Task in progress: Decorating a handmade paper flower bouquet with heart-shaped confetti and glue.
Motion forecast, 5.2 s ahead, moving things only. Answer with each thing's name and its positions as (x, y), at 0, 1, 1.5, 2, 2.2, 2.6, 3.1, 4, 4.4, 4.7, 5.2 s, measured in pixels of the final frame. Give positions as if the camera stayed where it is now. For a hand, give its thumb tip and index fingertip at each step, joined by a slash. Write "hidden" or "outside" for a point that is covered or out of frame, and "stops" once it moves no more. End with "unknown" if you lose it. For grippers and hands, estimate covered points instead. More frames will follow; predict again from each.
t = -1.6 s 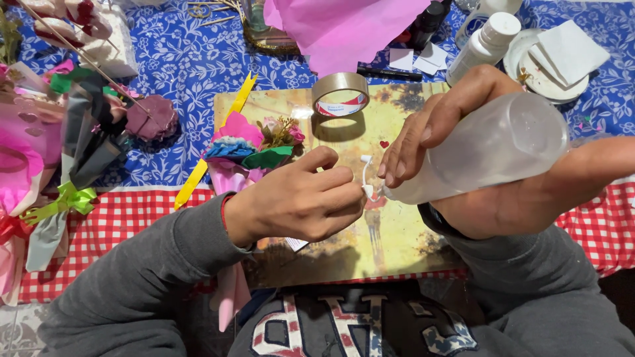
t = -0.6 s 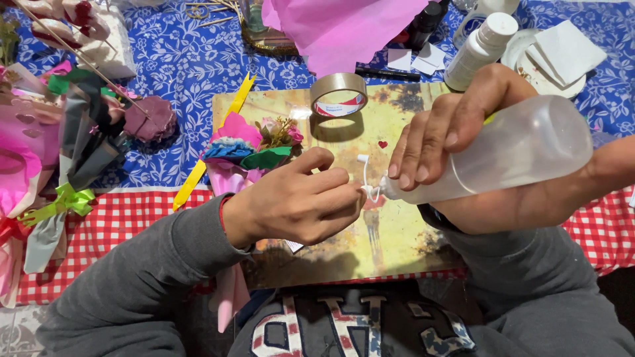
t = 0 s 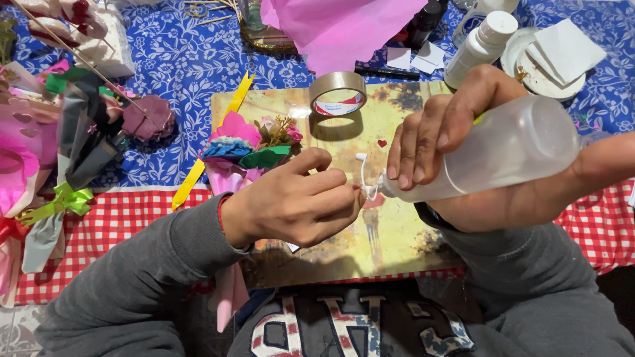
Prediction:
clear plastic glue bottle: (484, 153) (489, 147) (492, 151) (493, 156) (519, 150) (497, 152) (491, 153) (489, 159) (495, 142) (491, 153) (489, 151)
left hand: (343, 213)/(347, 205) (349, 198)/(353, 193) (350, 197)/(351, 192) (348, 197)/(352, 191) (348, 197)/(353, 189) (348, 197)/(352, 192) (348, 195)/(351, 190) (348, 198)/(348, 193) (349, 197)/(349, 193) (348, 196)/(350, 189) (348, 197)/(352, 188)
right hand: outside/(466, 164) outside/(475, 152) outside/(477, 157) outside/(474, 162) outside/(504, 141) outside/(481, 160) outside/(474, 161) outside/(472, 166) outside/(476, 146) outside/(471, 160) outside/(470, 163)

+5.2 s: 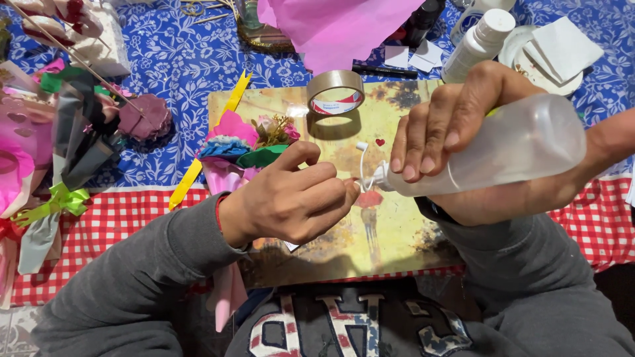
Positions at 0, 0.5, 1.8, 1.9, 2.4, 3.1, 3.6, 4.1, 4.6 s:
clear plastic glue bottle: (486, 149) (481, 149) (485, 158) (487, 159) (475, 141) (463, 116) (460, 113) (434, 131) (527, 159)
red heart confetti: (359, 183) (359, 183) (359, 182) (359, 183) (358, 182) (359, 182) (359, 182) (339, 170) hidden
left hand: (345, 196)/(350, 187) (347, 194)/(348, 187) (346, 194)/(347, 186) (345, 195)/(346, 187) (344, 194)/(347, 184) (346, 195)/(350, 184) (343, 193)/(346, 183) (327, 183)/(328, 173) (208, 175)/(200, 161)
right hand: outside/(467, 161) outside/(463, 161) outside/(471, 168) outside/(471, 170) outside/(461, 149) outside/(457, 121) outside/(453, 121) (475, 68)/(422, 105) (550, 126)/(511, 132)

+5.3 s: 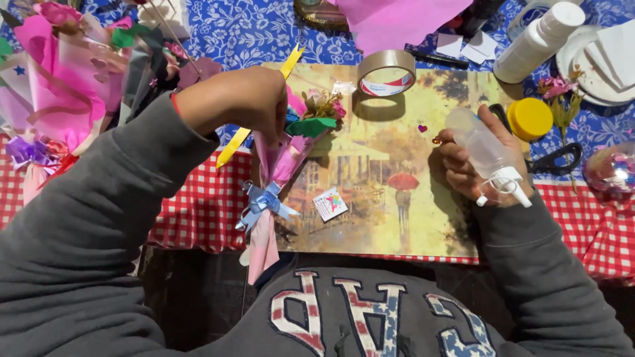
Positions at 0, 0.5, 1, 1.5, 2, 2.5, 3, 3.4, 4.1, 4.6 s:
clear plastic glue bottle: (483, 152) (483, 154) (484, 152) (483, 154) (482, 155) (480, 155) (479, 155) (485, 154) (508, 144) (510, 144)
left hand: (271, 146)/(277, 132) (267, 128)/(270, 121) (268, 123)/(270, 120) (269, 126)/(269, 128) (271, 144)/(271, 139) (280, 178)/(277, 143) (278, 173)/(274, 143) (235, 208)/(206, 226) (421, 114)/(414, 101) (414, 130)/(418, 123)
right hand: (486, 108)/(451, 137) (490, 109)/(451, 140) (492, 109)/(453, 141) (490, 110)/(451, 141) (488, 111)/(450, 143) (486, 111)/(447, 143) (486, 111)/(447, 142) (494, 109)/(453, 140) (526, 104)/(482, 127) (532, 104)/(486, 127)

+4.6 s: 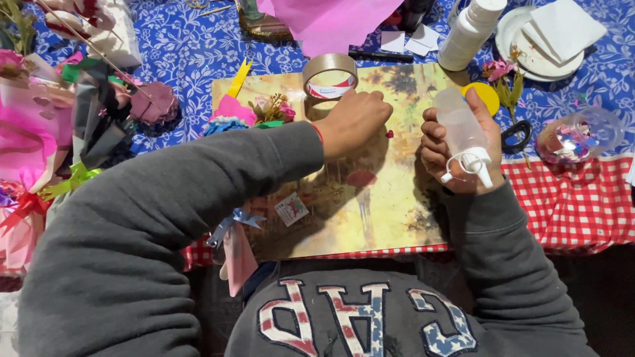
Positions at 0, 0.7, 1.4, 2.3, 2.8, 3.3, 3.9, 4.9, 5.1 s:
clear plastic glue bottle: (460, 130) (458, 130) hidden (455, 187) (460, 201) (483, 214) (444, 198) (437, 160) (436, 160)
red heart confetti: hidden hidden hidden (339, 248) (338, 245) (340, 244) (334, 244) (220, 159) (233, 165)
left hand: (373, 127)/(376, 120) (373, 130)/(378, 117) (245, 347)/(276, 317) (308, 274)/(296, 286) (308, 268)/(293, 286) (306, 271)/(294, 287) (298, 274)/(289, 291) (211, 157)/(185, 147) (224, 160)/(196, 150)
right hand: (474, 90)/(435, 117) (473, 88)/(432, 117) outside/(627, 107) (478, 213)/(442, 161) (463, 234)/(450, 174) (476, 258)/(467, 202) (451, 227)/(430, 173) (451, 155)/(428, 145) (451, 155)/(429, 146)

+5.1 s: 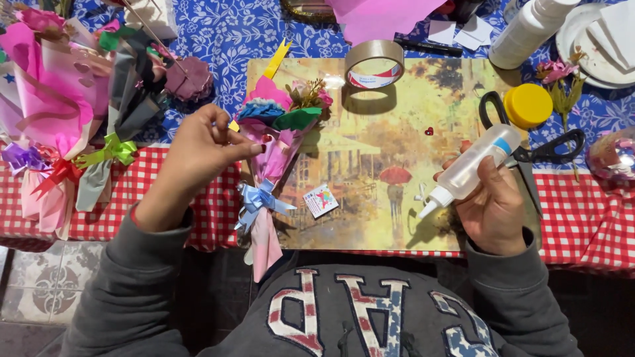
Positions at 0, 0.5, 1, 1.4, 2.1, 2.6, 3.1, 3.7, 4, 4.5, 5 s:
left hand: (253, 143)/(226, 130) (265, 141)/(236, 132) (263, 144)/(229, 127) (265, 146)/(239, 132) (260, 159)/(252, 151) (283, 191)/(265, 151) (265, 167)/(246, 135) (281, 175)/(265, 134) (280, 175)/(265, 135) (277, 185)/(261, 154) (278, 184)/(263, 150)

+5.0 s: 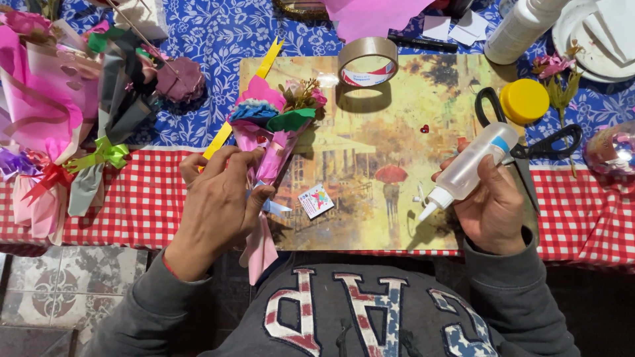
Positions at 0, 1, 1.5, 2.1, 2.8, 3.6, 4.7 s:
clear plastic glue bottle: (476, 163) (496, 162) (493, 162) (491, 162) (546, 200) (555, 248) (535, 273)
red heart confetti: (424, 129) hidden hidden hidden (405, 241) (402, 254) (401, 248)
left hand: (274, 187)/(259, 152) (421, 130)/(422, 126) (400, 121)/(403, 113) (401, 123)/(400, 118) (369, 261)/(378, 259) (368, 243)/(360, 268) (367, 255)/(354, 270)
right hand: (494, 158)/(466, 146) (528, 152)/(486, 143) (527, 151)/(486, 144) (525, 151)/(484, 144) (567, 227)/(536, 172) (540, 293)/(543, 215) (497, 298)/(540, 229)

